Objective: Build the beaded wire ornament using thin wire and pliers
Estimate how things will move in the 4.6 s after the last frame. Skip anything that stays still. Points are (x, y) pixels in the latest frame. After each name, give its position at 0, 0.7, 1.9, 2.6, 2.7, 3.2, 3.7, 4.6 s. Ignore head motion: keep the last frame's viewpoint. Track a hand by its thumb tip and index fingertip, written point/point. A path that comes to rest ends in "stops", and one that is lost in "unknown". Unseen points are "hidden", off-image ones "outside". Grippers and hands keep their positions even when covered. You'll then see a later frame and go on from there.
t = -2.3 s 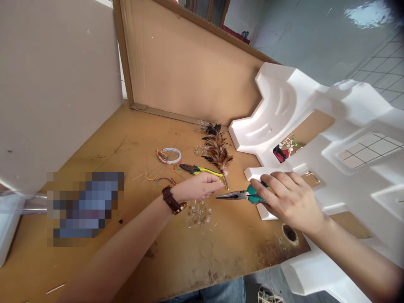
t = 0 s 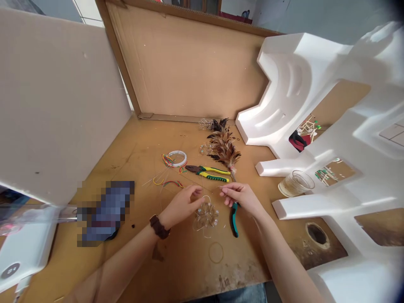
beaded wire ornament: (206, 214) (208, 212) (207, 217) (207, 219) (206, 219) (205, 220) (205, 221) (204, 225)
left hand: (205, 198)/(205, 191) (205, 200)/(205, 199) (205, 206)/(205, 204) (204, 207)/(205, 206) (205, 205)/(205, 206) (205, 199)/(206, 208) (205, 199)/(206, 209) (207, 201)/(206, 212)
right hand: (223, 189)/(221, 191) (216, 203)/(213, 208) (212, 209)/(211, 207) (215, 209)/(214, 210) (215, 209)/(214, 210) (212, 212)/(212, 209) (214, 215)/(213, 212) (215, 220)/(216, 225)

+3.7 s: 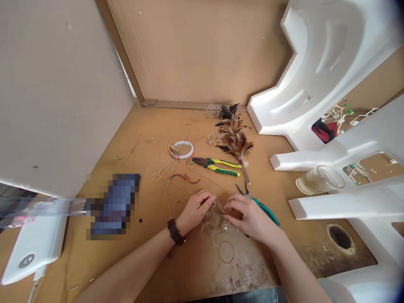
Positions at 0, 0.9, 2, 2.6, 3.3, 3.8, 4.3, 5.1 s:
beaded wire ornament: (215, 221) (214, 225) (218, 223) (214, 210) (218, 211) (218, 212) (217, 215) (216, 222)
left hand: (215, 197)/(215, 207) (216, 200)/(215, 210) (217, 209)/(220, 208) (207, 193)/(206, 193) (210, 197)/(208, 196) (213, 200)/(213, 200) (212, 201)/(213, 201) (210, 196)/(213, 200)
right hand: (225, 216)/(223, 212) (226, 221)/(227, 226) (223, 208)/(221, 211) (225, 202)/(221, 198) (228, 201)/(225, 201) (229, 202)/(225, 199) (227, 205)/(223, 202) (225, 208)/(222, 205)

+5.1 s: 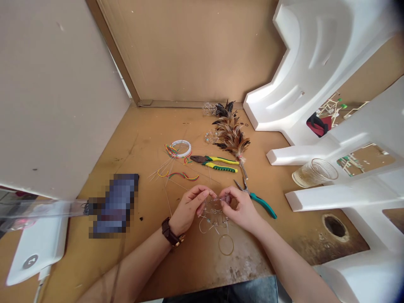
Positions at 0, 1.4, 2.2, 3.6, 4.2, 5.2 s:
teal-handled needle-nose pliers: (251, 196) (246, 199) (259, 189) (255, 228) (258, 228) (243, 226)
beaded wire ornament: (215, 216) (214, 236) (211, 232) (211, 231) (211, 231) (215, 231)
left hand: (208, 192)/(212, 195) (213, 204)/(217, 210) (210, 199)/(215, 205) (214, 204)/(216, 211) (214, 205)/(216, 211) (212, 200)/(224, 209)
right hand: (224, 203)/(221, 200) (252, 216)/(251, 192) (270, 201)/(262, 184) (282, 248)/(254, 228) (287, 248)/(271, 241) (261, 242)/(246, 223)

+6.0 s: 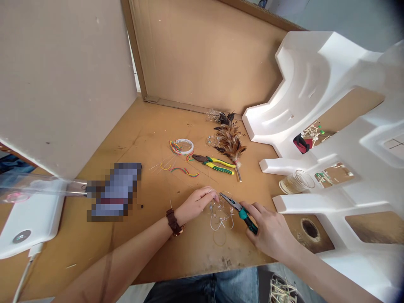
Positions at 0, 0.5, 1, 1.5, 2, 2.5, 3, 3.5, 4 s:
teal-handled needle-nose pliers: (242, 213) (241, 211) (241, 211) (242, 210) (238, 211) (241, 210) (240, 207) (240, 215) (234, 216)
beaded wire ornament: (221, 214) (220, 211) (221, 213) (221, 212) (221, 210) (220, 208) (221, 212) (220, 203) (217, 199)
left hand: (216, 192)/(220, 203) (217, 194)/(217, 201) (216, 193)/(218, 201) (216, 194)/(219, 202) (215, 193)/(217, 200) (215, 192)/(219, 201) (214, 190)/(217, 201) (212, 191)/(215, 200) (210, 192)/(213, 198)
right hand: (253, 225)/(241, 204) (248, 222)/(239, 202) (250, 220)/(239, 201) (251, 219)/(240, 201) (249, 222)/(238, 201) (252, 220)/(241, 202) (250, 216)/(237, 201) (247, 225)/(238, 204) (240, 227)/(235, 205)

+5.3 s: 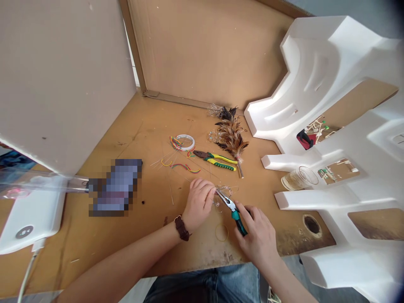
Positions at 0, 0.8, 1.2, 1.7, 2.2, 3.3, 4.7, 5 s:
teal-handled needle-nose pliers: (235, 214) (239, 217) (241, 216) (250, 201) (252, 192) (263, 187) stops
beaded wire ornament: (221, 197) (223, 193) (224, 189) (216, 189) (220, 197) (218, 193) (219, 195) (219, 198)
left hand: (213, 189)/(217, 196) (213, 196)/(221, 192) (215, 194)/(222, 194) (206, 176)/(211, 182) (211, 182)/(215, 188) (212, 182)/(215, 186) (226, 204)/(225, 184) (228, 210)/(226, 187)
right hand: (240, 222)/(236, 202) (240, 229)/(238, 207) (241, 227)/(238, 208) (252, 213)/(249, 196) (242, 203)/(244, 184) (216, 203)/(214, 187) (218, 211)/(215, 194) (216, 217)/(213, 194)

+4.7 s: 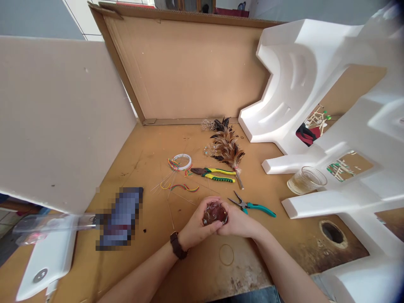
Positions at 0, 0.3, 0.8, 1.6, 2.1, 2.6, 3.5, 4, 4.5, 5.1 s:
beaded wire ornament: (215, 214) (216, 217) (214, 217) (225, 200) (220, 204) (217, 205) (217, 205) (216, 206) (227, 195) (220, 200)
left hand: (220, 224)/(219, 201) (224, 231)/(221, 204) (223, 229)/(218, 200) (213, 208)/(216, 206) (222, 220)/(223, 199) (219, 216)/(217, 216) (212, 211)/(216, 212) (212, 213)/(212, 214) (209, 202)/(212, 199) (209, 202)/(212, 195)
right hand: (217, 232)/(212, 212) (215, 239)/(210, 212) (215, 232)/(208, 207) (233, 188)/(224, 190) (226, 194)/(218, 197) (223, 198)/(222, 192) (221, 216)/(216, 193) (225, 209)/(221, 207) (234, 198)/(235, 196) (231, 203)/(226, 205)

